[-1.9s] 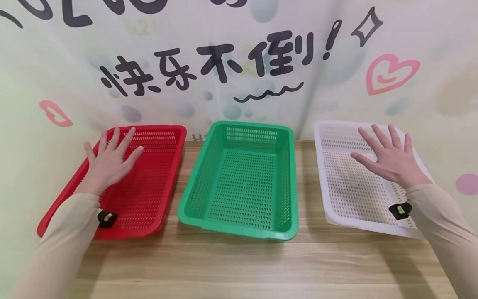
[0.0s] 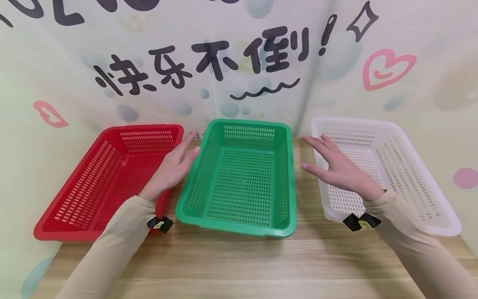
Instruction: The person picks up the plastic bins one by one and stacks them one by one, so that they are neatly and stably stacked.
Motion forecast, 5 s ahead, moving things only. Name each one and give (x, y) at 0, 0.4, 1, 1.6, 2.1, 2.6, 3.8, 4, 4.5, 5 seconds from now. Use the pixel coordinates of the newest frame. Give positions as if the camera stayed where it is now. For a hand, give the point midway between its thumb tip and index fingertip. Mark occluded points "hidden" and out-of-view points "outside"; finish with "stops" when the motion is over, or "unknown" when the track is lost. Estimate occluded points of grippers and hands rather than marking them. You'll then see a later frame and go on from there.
green plastic basket: (241, 179) (241, 179) (241, 179) (243, 178) (244, 172) (242, 167) (226, 170) (222, 170) (208, 164) (186, 158)
left hand: (198, 140) (196, 145) (201, 150) (202, 157) (196, 151) (189, 151) (168, 159) (163, 159) (146, 152) (122, 142)
right hand: (302, 152) (290, 157) (287, 160) (289, 162) (292, 156) (293, 148) (278, 148) (274, 146) (264, 138) (247, 133)

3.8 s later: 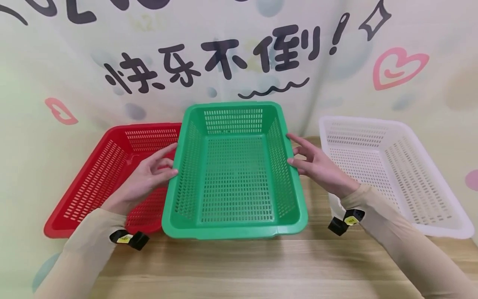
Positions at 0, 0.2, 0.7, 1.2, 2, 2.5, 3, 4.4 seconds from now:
green plastic basket: (235, 169) (230, 169) (217, 163) (196, 157) (161, 156) (143, 155) (120, 159) (128, 176)
left hand: (177, 157) (172, 157) (156, 150) (133, 140) (100, 141) (79, 143) (46, 143) (69, 166)
right hand: (287, 147) (283, 146) (273, 138) (256, 132) (223, 134) (205, 136) (181, 142) (180, 161)

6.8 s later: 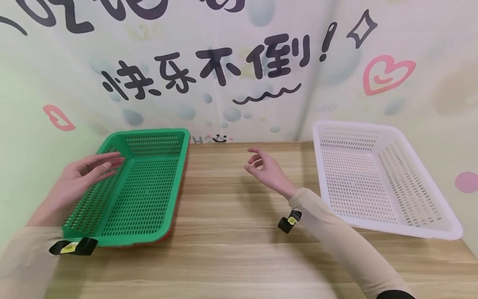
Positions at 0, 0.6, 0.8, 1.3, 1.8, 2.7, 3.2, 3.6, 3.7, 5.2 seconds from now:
left hand: (118, 161) (147, 161) (157, 164) (175, 164) (193, 164) (232, 172) (255, 189) (275, 195) (278, 195) (323, 173)
right hand: (246, 158) (264, 152) (271, 153) (295, 153) (322, 155) (379, 170) (419, 174) unknown

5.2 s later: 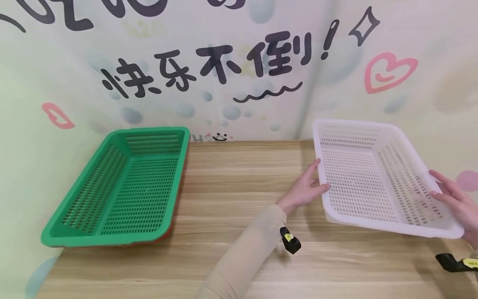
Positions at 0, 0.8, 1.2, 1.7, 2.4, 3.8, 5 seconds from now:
white plastic basket: (374, 178) (353, 175) (336, 172) (318, 169) (298, 165) (242, 160) (181, 158)
left hand: (323, 172) (301, 171) (283, 170) (264, 170) (244, 163) (182, 162) (110, 160)
right hand: (428, 180) (409, 175) (392, 171) (371, 168) (351, 163) (295, 148) (240, 146)

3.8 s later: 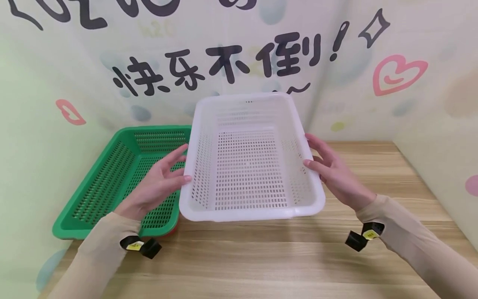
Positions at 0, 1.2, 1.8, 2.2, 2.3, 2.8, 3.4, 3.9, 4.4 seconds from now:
white plastic basket: (249, 159) (190, 156) (150, 156) (134, 158) (131, 157) (118, 163) (128, 173) (139, 182) (139, 182)
left hand: (190, 160) (121, 155) (80, 157) (65, 156) (61, 154) (44, 158) (57, 170) (78, 170) unknown
right hand: (302, 148) (248, 145) (210, 149) (194, 151) (192, 151) (178, 161) (181, 170) (214, 166) unknown

